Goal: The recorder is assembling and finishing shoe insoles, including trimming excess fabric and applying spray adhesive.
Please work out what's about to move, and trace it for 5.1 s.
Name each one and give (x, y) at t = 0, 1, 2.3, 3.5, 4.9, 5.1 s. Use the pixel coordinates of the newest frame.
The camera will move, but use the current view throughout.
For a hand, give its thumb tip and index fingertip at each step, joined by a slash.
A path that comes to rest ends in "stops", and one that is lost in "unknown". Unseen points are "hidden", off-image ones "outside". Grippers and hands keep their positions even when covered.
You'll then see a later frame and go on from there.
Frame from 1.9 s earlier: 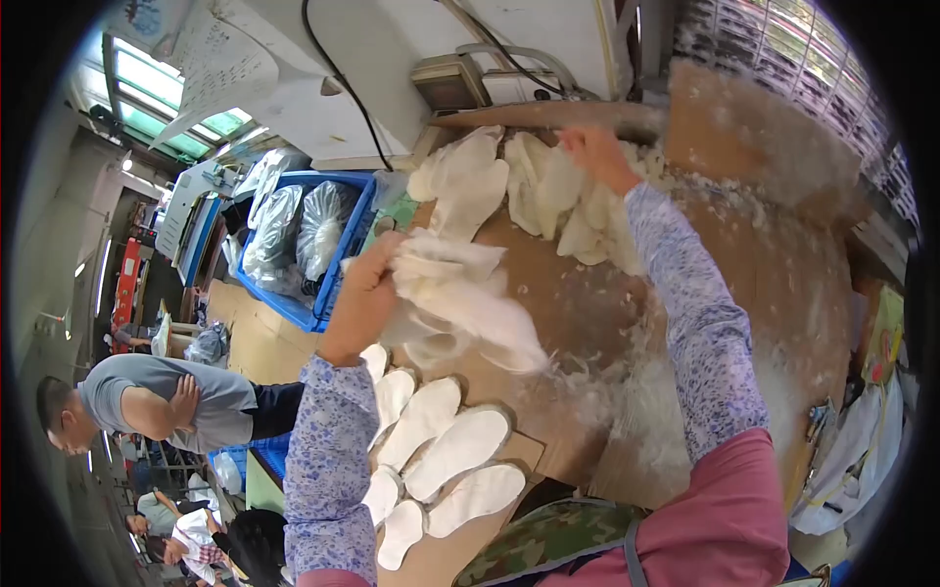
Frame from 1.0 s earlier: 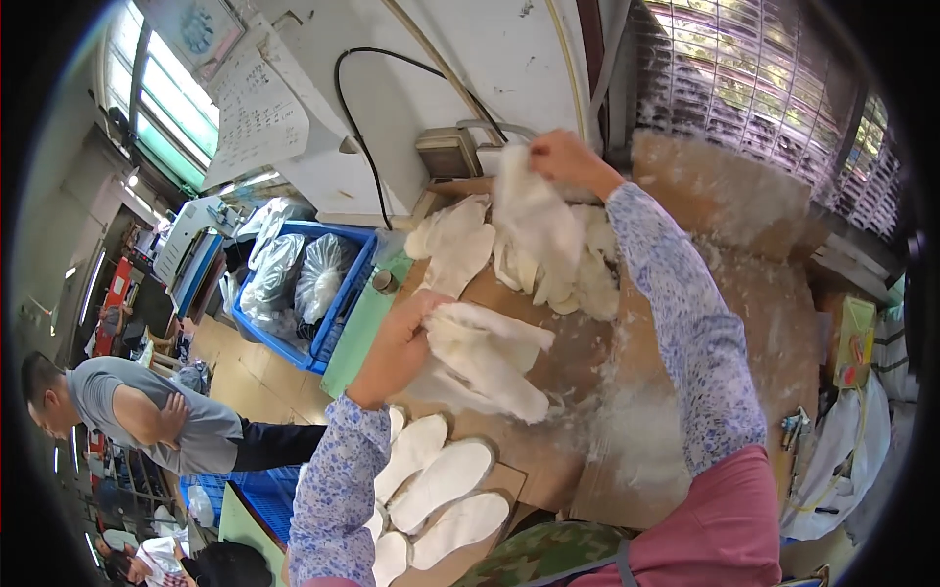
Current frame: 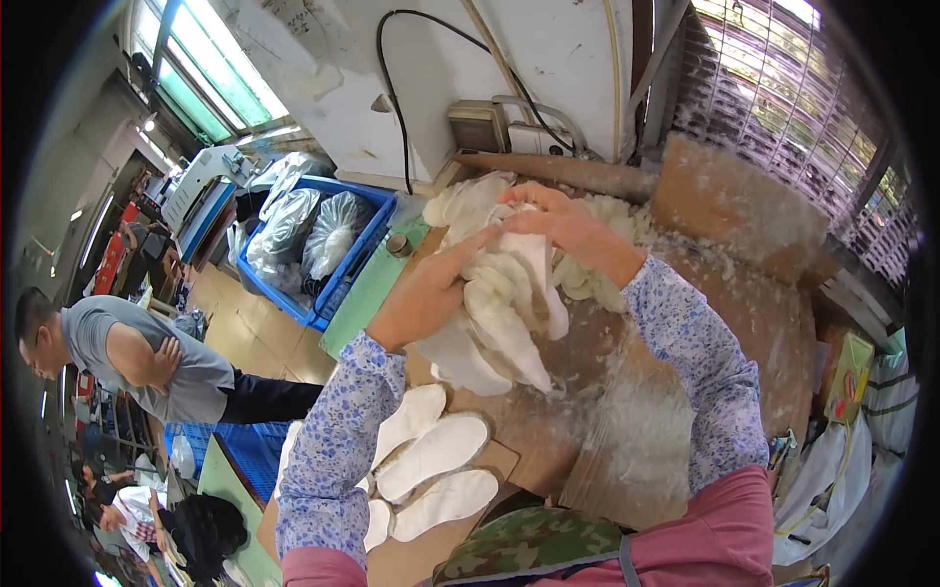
bunch of white fleece insoles: (488, 316) (503, 334) (493, 361) (519, 391) (404, 331) (319, 391)
white fleece insole with brown patch: (535, 264) (509, 266) (463, 303) (461, 342) (601, 245) (547, 236)
left hand: (464, 282)/(492, 227) (482, 312)/(473, 262) (463, 356)/(460, 317) (481, 360)/(487, 319) (331, 336)/(315, 286) (228, 391)/(208, 340)
right hand: (513, 223)/(505, 213) (484, 233)/(507, 246) (500, 292)/(491, 297) (485, 321)/(468, 322) (597, 191)/(587, 192) (542, 197)/(534, 187)

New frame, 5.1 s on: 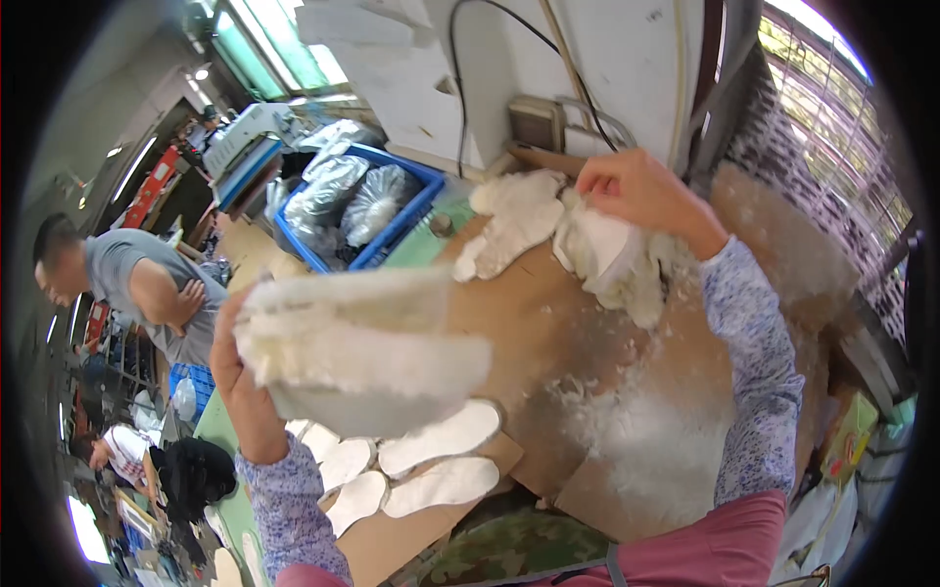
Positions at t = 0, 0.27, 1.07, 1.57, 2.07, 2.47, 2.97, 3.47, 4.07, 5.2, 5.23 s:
bunch of white fleece insoles: (352, 349) (342, 472) outside outside outside outside outside outside outside outside outside
white fleece insole with brown patch: (599, 238) (449, 296) (241, 574) outside outside outside outside outside outside outside outside
left hand: (259, 334)/(247, 281) (297, 436)/(306, 390) outside outside outside outside outside outside outside stops
right hand: (598, 200)/(591, 189) (425, 269)/(416, 251) outside outside outside outside outside outside outside outside outside

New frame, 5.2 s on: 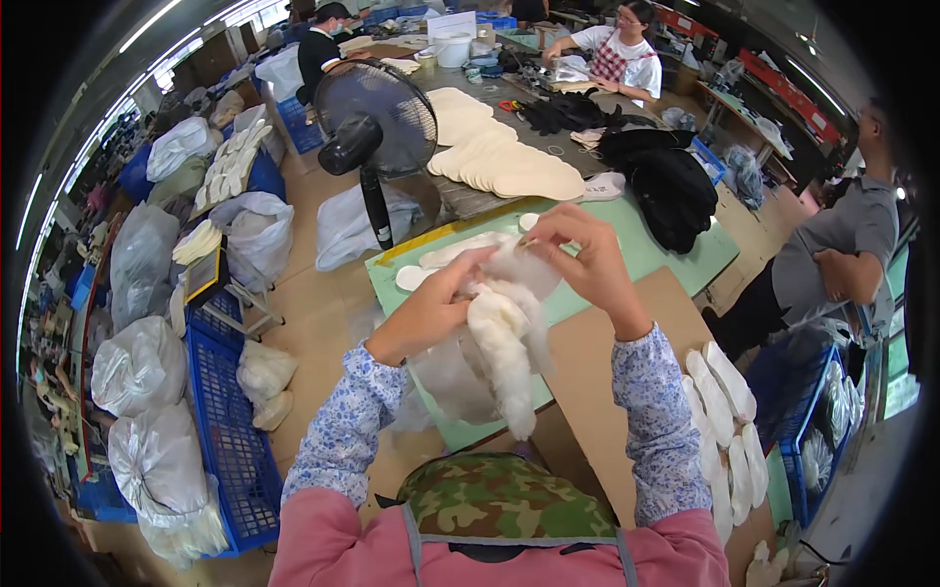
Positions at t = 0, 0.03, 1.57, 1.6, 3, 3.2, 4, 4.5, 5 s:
bunch of white fleece insoles: (485, 349) (484, 346) (559, 432) (581, 443) (781, 567) outside outside hidden outside
white fleece insole with brown patch: (521, 267) (528, 262) (825, 544) (821, 551) (728, 547) stops
left hand: (483, 306)/(497, 260) (481, 307)/(495, 258) (551, 358)/(595, 333) (568, 361)/(614, 333) (839, 490)/(849, 468) (823, 531)/(832, 511) unknown

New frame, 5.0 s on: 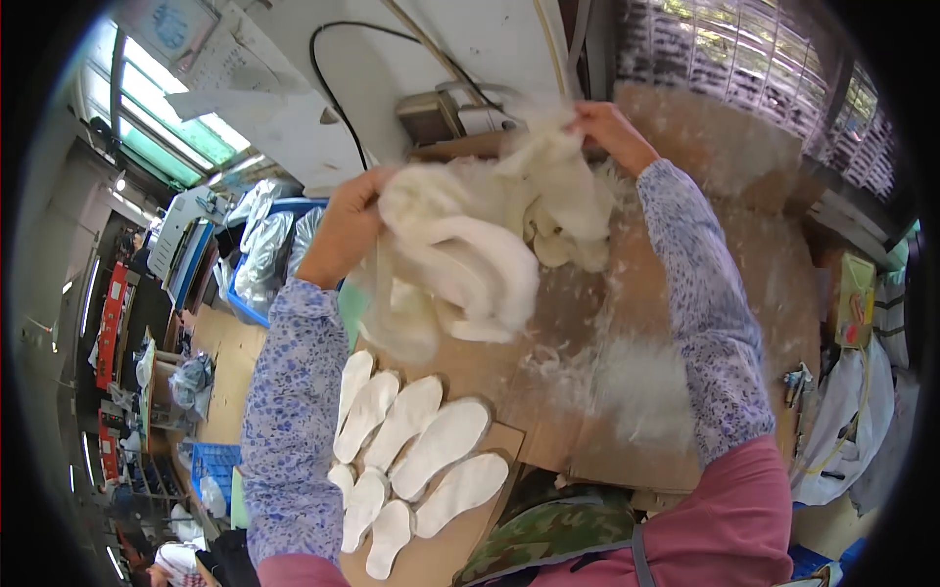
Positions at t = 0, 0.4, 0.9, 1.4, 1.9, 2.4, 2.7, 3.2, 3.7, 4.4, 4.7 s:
bunch of white fleece insoles: (441, 264) (484, 242) (584, 260) (613, 208) (720, 163) (635, 246) (612, 249) stops
white fleece insole with brown patch: (443, 286) (443, 286) (443, 286) (443, 286) (443, 286) (443, 286) (443, 286) (431, 284) (504, 435) (443, 584) outside
handful of cream fleece insoles: (558, 176) (572, 161) (601, 152) hidden hidden hidden hidden hidden hidden hidden hidden
left hand: (371, 195)/(384, 169) (431, 166)/(456, 139) (533, 172)/(553, 158) (580, 100)/(582, 86) (646, 37)/(645, 36) (540, 261)/(538, 247) (467, 295)/(470, 280) (456, 272)/(456, 253) (457, 435)/(447, 412) outside outside
right hand: (570, 145)/(570, 149) (592, 143)/(600, 142) (587, 173)/(578, 161) (630, 161)/(619, 154) (687, 93)/(677, 84) (638, 238)/(626, 224) (627, 274)/(616, 260) (612, 310)/(602, 302) (497, 429)/(485, 396) outside outside

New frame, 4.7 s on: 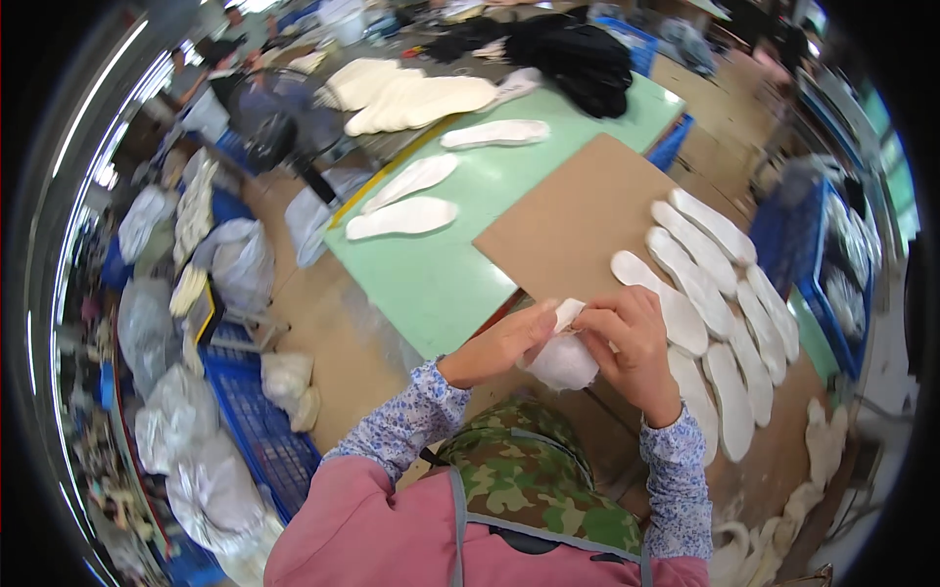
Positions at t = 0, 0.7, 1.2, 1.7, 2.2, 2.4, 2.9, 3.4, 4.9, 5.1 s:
white fleece insole with brown patch: (562, 349) (357, 418) (221, 412) (188, 408) (160, 309) (146, 275) (152, 208) (175, 163) (207, 102) (212, 95)
left hand: (558, 318)/(571, 322) (374, 373)/(386, 377) (253, 392)/(254, 397) (221, 419)/(227, 422) (192, 329)/(196, 326) (178, 291)/(184, 288) (171, 216)/(176, 214) (193, 170)/(197, 175) (222, 118)/(229, 114) (227, 109)/(234, 104)
right hand: (586, 335)/(582, 322) (408, 385)/(391, 379) (268, 399)/(286, 396) (226, 418)/(236, 414) (192, 325)/(201, 327) (176, 290)/(182, 293) (178, 209)/(178, 217) (194, 167)/(196, 174) (224, 112)/(223, 115) (227, 106)/(229, 106)

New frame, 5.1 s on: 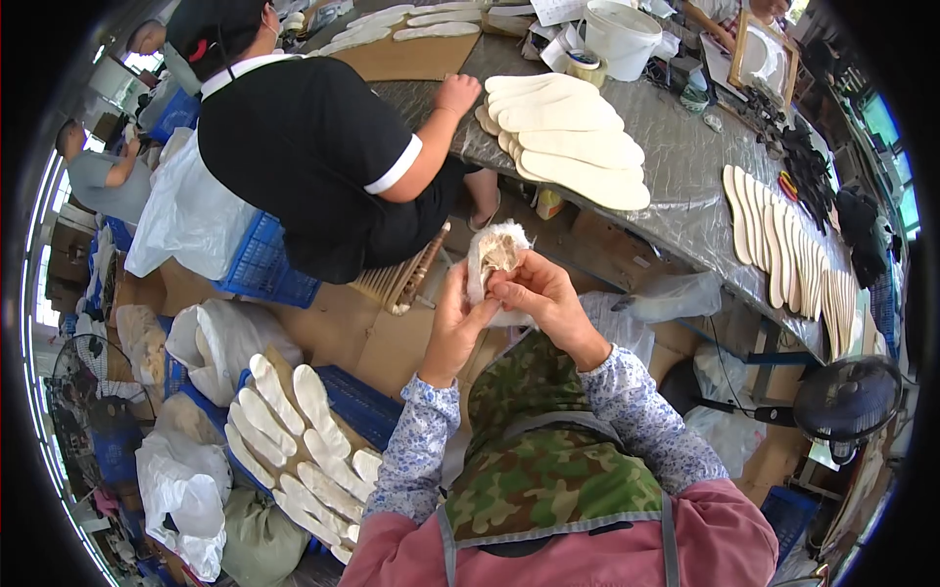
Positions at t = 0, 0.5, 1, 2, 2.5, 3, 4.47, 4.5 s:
white fleece insole with brown patch: (496, 264) (546, 174) (535, 178) (487, 269) (588, 172) (598, 134) (552, 193) (552, 194)
scissors with red and yellow handles: (789, 188) (789, 188) (789, 188) (789, 188) (789, 188) (781, 186) (627, 182) (628, 184)
left hand: (496, 295)/(483, 254) (531, 171)/(537, 168) (528, 171)/(525, 171) (456, 234)/(469, 250) (567, 142)/(554, 153) (580, 115)/(557, 110) (542, 169)/(548, 172) (543, 171)/(549, 174)
right hand: (501, 282)/(498, 276) (561, 153)/(556, 133) (535, 149)/(536, 150) (763, 169)/(763, 169) (778, 204)/(779, 203) (787, 208)/(788, 211) (604, 240)/(629, 196) (604, 241)/(629, 198)

